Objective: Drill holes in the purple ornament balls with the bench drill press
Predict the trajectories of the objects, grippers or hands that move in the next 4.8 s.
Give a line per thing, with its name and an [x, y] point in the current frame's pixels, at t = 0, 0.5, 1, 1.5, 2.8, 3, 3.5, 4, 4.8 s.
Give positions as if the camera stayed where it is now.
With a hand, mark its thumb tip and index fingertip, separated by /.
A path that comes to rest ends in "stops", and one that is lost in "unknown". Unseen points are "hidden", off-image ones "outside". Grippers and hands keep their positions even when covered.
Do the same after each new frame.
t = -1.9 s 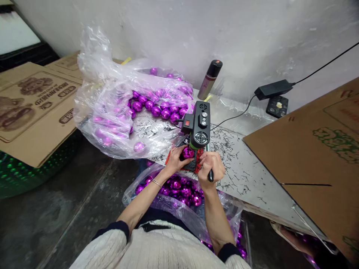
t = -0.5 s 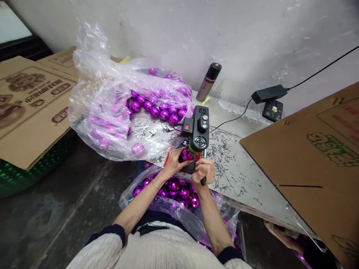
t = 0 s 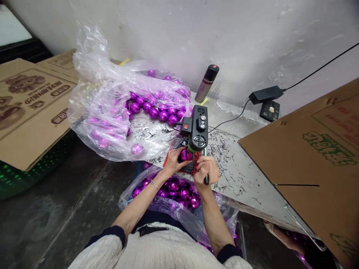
drill press lever with black grip: [206, 179] [208, 178] [206, 178] [205, 178] [210, 177] [212, 176] [204, 178] [202, 178] [196, 178]
purple ornament ball: [186, 155] [169, 193] [163, 187] [163, 187] hidden hidden hidden hidden hidden
purple ornament ball: [154, 113] [154, 113] [154, 113] [155, 113] [182, 153] [185, 154] stops
left hand: [190, 160]/[186, 147] [177, 203]/[177, 181] [166, 138]/[165, 138] [157, 118]/[154, 108] [185, 158]/[180, 147] [188, 161]/[184, 148] stops
right hand: [206, 162]/[198, 168] [206, 161]/[198, 168] [204, 161]/[197, 169] [203, 162]/[196, 170] [207, 160]/[199, 167] [208, 158]/[201, 165] [202, 164]/[195, 168] [201, 167]/[194, 168] [198, 168]/[192, 169]

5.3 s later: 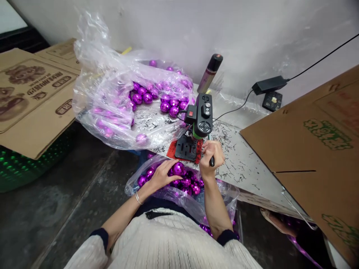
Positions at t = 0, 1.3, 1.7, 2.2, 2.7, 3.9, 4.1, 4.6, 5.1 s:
drill press lever with black grip: [212, 161] [208, 163] [215, 160] [215, 160] [214, 161] [206, 165] [206, 165] [199, 164] [211, 162]
purple ornament ball: [174, 111] [173, 106] [174, 135] [186, 145] [187, 146] [189, 144] [189, 144] [189, 145] [184, 176]
left hand: [181, 177]/[178, 160] [178, 108]/[175, 111] [173, 135]/[172, 130] [187, 151]/[183, 139] [189, 152]/[185, 140] [191, 152]/[188, 139] [191, 152]/[188, 139] [191, 151]/[189, 139] [187, 186]/[186, 166]
right hand: [212, 146]/[202, 154] [206, 149]/[200, 155] [212, 144]/[204, 152] [211, 144]/[204, 153] [211, 145]/[204, 153] [204, 154]/[197, 156] [204, 154]/[197, 156] [202, 154]/[196, 157] [211, 146]/[202, 155]

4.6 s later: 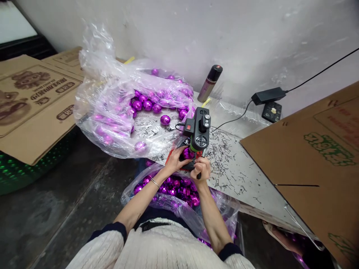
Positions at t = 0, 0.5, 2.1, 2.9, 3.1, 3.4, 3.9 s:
drill press lever with black grip: [199, 175] [211, 174] [216, 172] [205, 176] stops
purple ornament ball: [188, 153] [183, 185] hidden hidden hidden hidden hidden
purple ornament ball: [165, 120] [165, 120] [184, 151] [189, 153] stops
left hand: [191, 160]/[188, 146] [186, 196]/[185, 175] [186, 155]/[180, 146] [191, 160]/[187, 147] stops
right hand: [201, 165]/[196, 167] [211, 158]/[201, 166] [213, 155]/[205, 164] [204, 164]/[197, 166] [204, 165]/[197, 166] [204, 165]/[197, 167] [209, 163]/[199, 167]

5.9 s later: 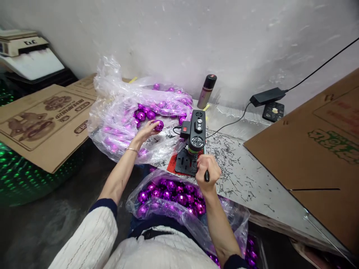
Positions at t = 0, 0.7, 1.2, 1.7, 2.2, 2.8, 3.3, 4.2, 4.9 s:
purple ornament ball: [159, 126] [182, 155] [189, 158] [189, 158] [189, 158] [189, 158] [186, 170] hidden hidden
purple ornament ball: [151, 114] [151, 114] [151, 114] [151, 114] [151, 114] [151, 114] [151, 114] [154, 114] [170, 154]
left hand: [160, 121]/[159, 121] [185, 159]/[181, 150] [192, 164]/[188, 150] [192, 165]/[189, 151] [192, 165]/[188, 152] [192, 165]/[189, 152] [191, 181]/[186, 162] [159, 115]/[153, 112] [171, 151]/[170, 147]
right hand: [203, 161]/[197, 168] [205, 157]/[199, 166] [205, 159]/[198, 166] [201, 166]/[194, 169] [200, 168]/[195, 170] [199, 169]/[194, 171] [207, 158]/[200, 168] [203, 164]/[197, 170] [203, 162]/[196, 168]

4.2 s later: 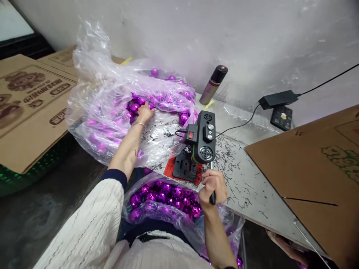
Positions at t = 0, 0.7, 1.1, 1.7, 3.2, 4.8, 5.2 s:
purple ornament ball: [150, 107] [168, 156] [180, 158] [188, 161] [189, 162] hidden hidden
purple ornament ball: [135, 108] [135, 108] [135, 108] [135, 108] [135, 108] [135, 108] [142, 121]
left hand: [157, 109]/[149, 105] [170, 155]/[169, 148] [183, 162]/[178, 151] [192, 169]/[188, 154] [191, 169]/[187, 155] [166, 150]/[166, 147] unknown

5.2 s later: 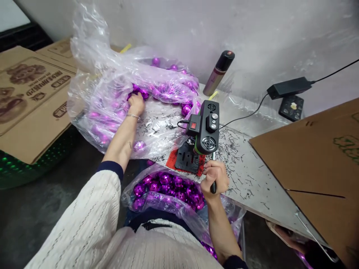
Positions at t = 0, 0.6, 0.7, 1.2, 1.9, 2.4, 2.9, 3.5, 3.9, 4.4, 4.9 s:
drill press lever with black grip: [213, 186] [213, 186] [213, 185] [225, 183] [215, 185] [210, 185] [218, 186] [216, 186] [214, 185] [214, 187] [212, 185]
purple ornament ball: [144, 116] [157, 138] [164, 147] [184, 156] [191, 156] [191, 156] [189, 157] [174, 196] hidden hidden hidden
right hand: [210, 170]/[202, 174] [210, 169]/[203, 175] [211, 169]/[203, 175] [222, 163]/[211, 172] [212, 169]/[204, 173] [208, 173]/[200, 172] [217, 168]/[206, 174] [215, 169]/[205, 174] [213, 168]/[203, 173] [212, 169]/[203, 174] [209, 168]/[202, 174]

